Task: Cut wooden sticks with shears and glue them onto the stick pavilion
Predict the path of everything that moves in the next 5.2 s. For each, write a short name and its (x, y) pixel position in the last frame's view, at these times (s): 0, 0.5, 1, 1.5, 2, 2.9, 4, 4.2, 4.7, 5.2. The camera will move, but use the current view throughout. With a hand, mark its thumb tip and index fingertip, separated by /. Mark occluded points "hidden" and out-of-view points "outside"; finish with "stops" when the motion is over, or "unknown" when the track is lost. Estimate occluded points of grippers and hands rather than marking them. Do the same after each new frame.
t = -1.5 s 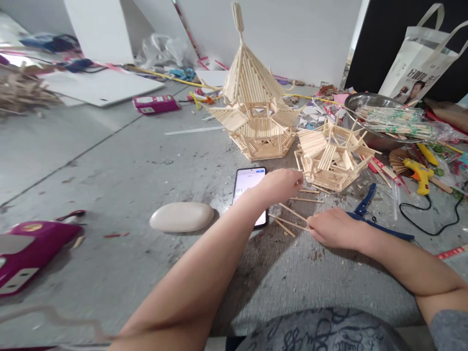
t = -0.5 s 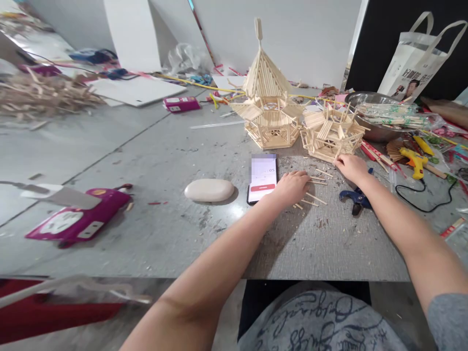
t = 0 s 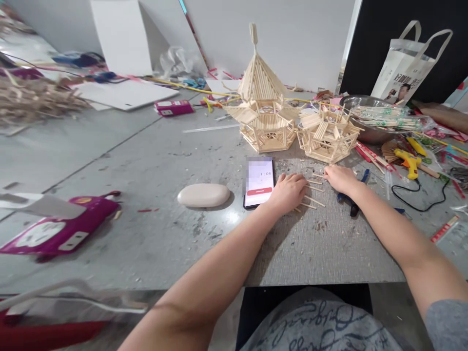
short wooden stick pieces: hidden (320, 176) (331, 173) (330, 180) (329, 182) (331, 176) (326, 186) (327, 184) (328, 184) (321, 178)
left hand: (306, 189)/(308, 186) (310, 193)/(308, 193) (311, 201)/(307, 202) (312, 205)/(311, 206) (314, 199)/(311, 200) (302, 200)/(301, 201) (319, 191)/(322, 195) (323, 191)/(322, 199) (326, 193)/(325, 200) (317, 184)/(315, 191)
right hand: (325, 176)/(326, 177) (326, 176)/(327, 177) (342, 177)/(338, 177) (338, 180)/(334, 180) (337, 178)/(335, 178) (339, 177)/(338, 176) (329, 185)/(329, 181) (330, 185)/(329, 178) (329, 185)/(328, 184) (363, 181)/(358, 174)

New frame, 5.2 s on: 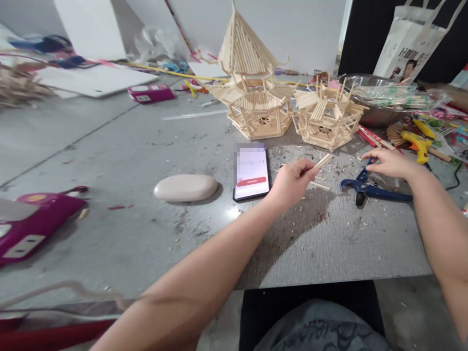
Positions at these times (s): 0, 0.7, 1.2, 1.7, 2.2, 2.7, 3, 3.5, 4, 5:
blue shears: (369, 188) (364, 183) (365, 149) (374, 154) (370, 151) (343, 169) (342, 170) (342, 170) (351, 165) (343, 171)
short wooden stick pieces: (322, 163) (318, 160) (329, 167) (339, 182) (317, 159) (321, 164) (320, 165) (319, 165) (322, 162) (324, 166)
left hand: (317, 170)/(315, 178) (315, 167)/(313, 175) (326, 173)/(327, 179) (333, 187)/(332, 194) (315, 165)/(318, 171) (316, 171)/(318, 171) (316, 171)/(318, 171) (315, 170)/(317, 172) (317, 169)/(318, 174) (319, 172)/(319, 182)
right hand: (368, 167)/(362, 160) (368, 191)/(358, 178) (372, 137)/(347, 145) (376, 160)/(345, 147) (354, 166)/(355, 147) (342, 185)/(335, 161) (341, 187)/(335, 165) (343, 187)/(340, 177) (345, 180)/(348, 180) (344, 186)/(337, 162)

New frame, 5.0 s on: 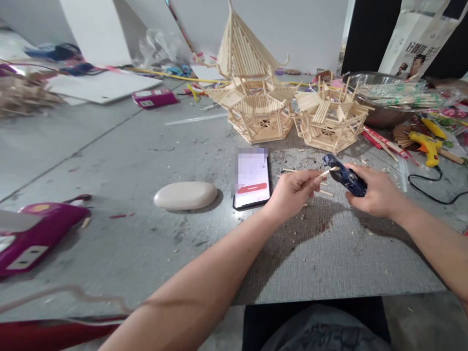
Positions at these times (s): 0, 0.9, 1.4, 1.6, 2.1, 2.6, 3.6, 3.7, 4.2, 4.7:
blue shears: (347, 176) (347, 176) (347, 176) (347, 176) (347, 176) (347, 175) (356, 169) stops
short wooden stick pieces: (328, 173) (325, 174) (324, 174) (324, 174) (324, 174) (327, 173) (322, 166) (323, 167) (324, 177) (329, 193)
left hand: (322, 179)/(323, 190) (322, 179)/(316, 194) (322, 179)/(318, 194) (321, 180)/(320, 193) (321, 179)/(320, 194) (321, 178)/(322, 188) (326, 177)/(329, 178) (328, 177)/(330, 180) (329, 181)/(332, 179) (326, 196)/(322, 201)
right hand: (349, 193)/(341, 167) (349, 193)/(341, 170) (349, 193)/(341, 176) (349, 192)/(343, 177) (349, 193)/(349, 186) (348, 191)/(354, 191) (344, 184)/(337, 183) (335, 194)/(329, 196) (335, 189)/(332, 196) (337, 194)/(337, 197)

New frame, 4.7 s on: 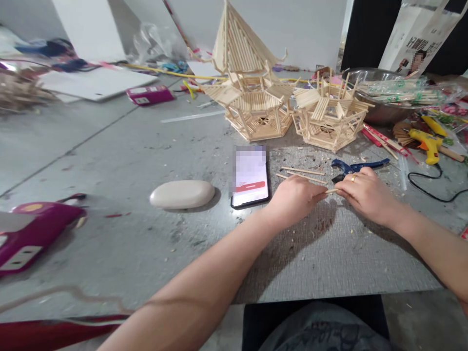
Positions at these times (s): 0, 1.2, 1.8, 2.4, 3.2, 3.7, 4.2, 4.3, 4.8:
blue shears: (356, 168) (356, 168) (356, 168) (361, 179) (362, 163) (349, 172) (342, 176) stops
short wooden stick pieces: (328, 191) (329, 185) (327, 179) (314, 166) (312, 164) (314, 167) (315, 171) stops
long wooden stick: (333, 191) (332, 164) (331, 159) (318, 149) (320, 147) (325, 152) (330, 156) (330, 157) (334, 158)
left hand: (325, 194)/(321, 200) (338, 189)/(334, 193) (335, 187)/(335, 194) (320, 174)/(319, 181) (314, 173)/(313, 182) (313, 176)/(313, 183) (313, 176)/(313, 184) (313, 176)/(312, 183) (316, 179)/(314, 190)
right hand: (336, 192)/(336, 195) (330, 202)/(322, 170) (334, 201)/(332, 159) (360, 195)/(371, 185) (361, 174)/(357, 157) (354, 187)/(346, 162) (347, 192)/(339, 167) (347, 192)/(339, 168) (352, 191)/(341, 171)

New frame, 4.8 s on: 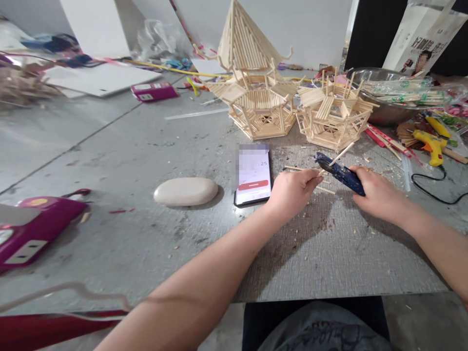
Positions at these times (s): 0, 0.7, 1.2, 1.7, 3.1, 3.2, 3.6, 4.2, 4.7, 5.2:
blue shears: (345, 175) (342, 175) (344, 173) (358, 163) (369, 163) stops
short wooden stick pieces: (320, 173) (320, 173) (320, 171) (304, 155) (318, 169) (318, 169) (320, 171) (322, 174) (316, 167) (289, 146)
long wooden stick: (338, 158) (333, 159) (322, 169) (305, 154) hidden hidden hidden hidden hidden hidden
short wooden stick: hidden hidden hidden (328, 161) (324, 172) (324, 172) (323, 171) (325, 174) (383, 140) hidden
left hand: (320, 179)/(317, 189) (319, 180)/(315, 191) (316, 180)/(311, 192) (307, 164)/(307, 173) (326, 174)/(326, 180) (326, 174)/(326, 180) (328, 175)/(328, 181) (330, 178)/(331, 183) (323, 175)/(323, 180) (301, 153)/(299, 158)
right hand: (356, 192)/(344, 171) (352, 189)/(348, 179) (350, 184)/(352, 178) (357, 177)/(364, 157) (324, 164)/(326, 166) (323, 164)/(325, 166) (321, 167)/(324, 167) (318, 171)/(317, 175) (384, 148)/(386, 149) (326, 181)/(327, 184)

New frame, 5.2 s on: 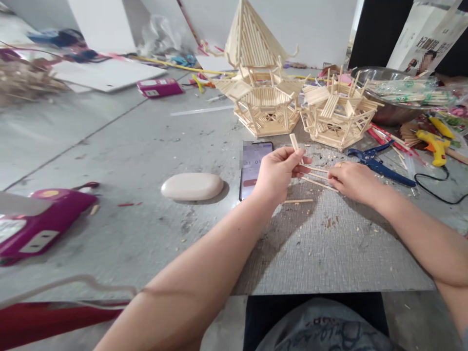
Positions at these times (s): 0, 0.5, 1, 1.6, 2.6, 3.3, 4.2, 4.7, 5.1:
short wooden stick pieces: (295, 143) (284, 139) (287, 140) (306, 154) (315, 162) (322, 168) stops
long wooden stick: (314, 169) (314, 169) (317, 158) (323, 167) stops
long wooden stick: (320, 183) (320, 183) (320, 183) (320, 183) (315, 150) (320, 153) (321, 150) stops
left hand: (307, 150)/(304, 155) (298, 143)/(294, 149) (301, 144)/(298, 151) (317, 160)/(313, 166) (326, 169)/(322, 173) (331, 173)/(329, 177) stops
right hand: (330, 179)/(331, 182) (334, 186)/(335, 192) (336, 170)/(332, 172) (333, 178)/(335, 181) (323, 176)/(324, 175) (323, 187)/(312, 156) (347, 176)/(339, 151) (378, 176)/(384, 170) (383, 164)/(387, 165)

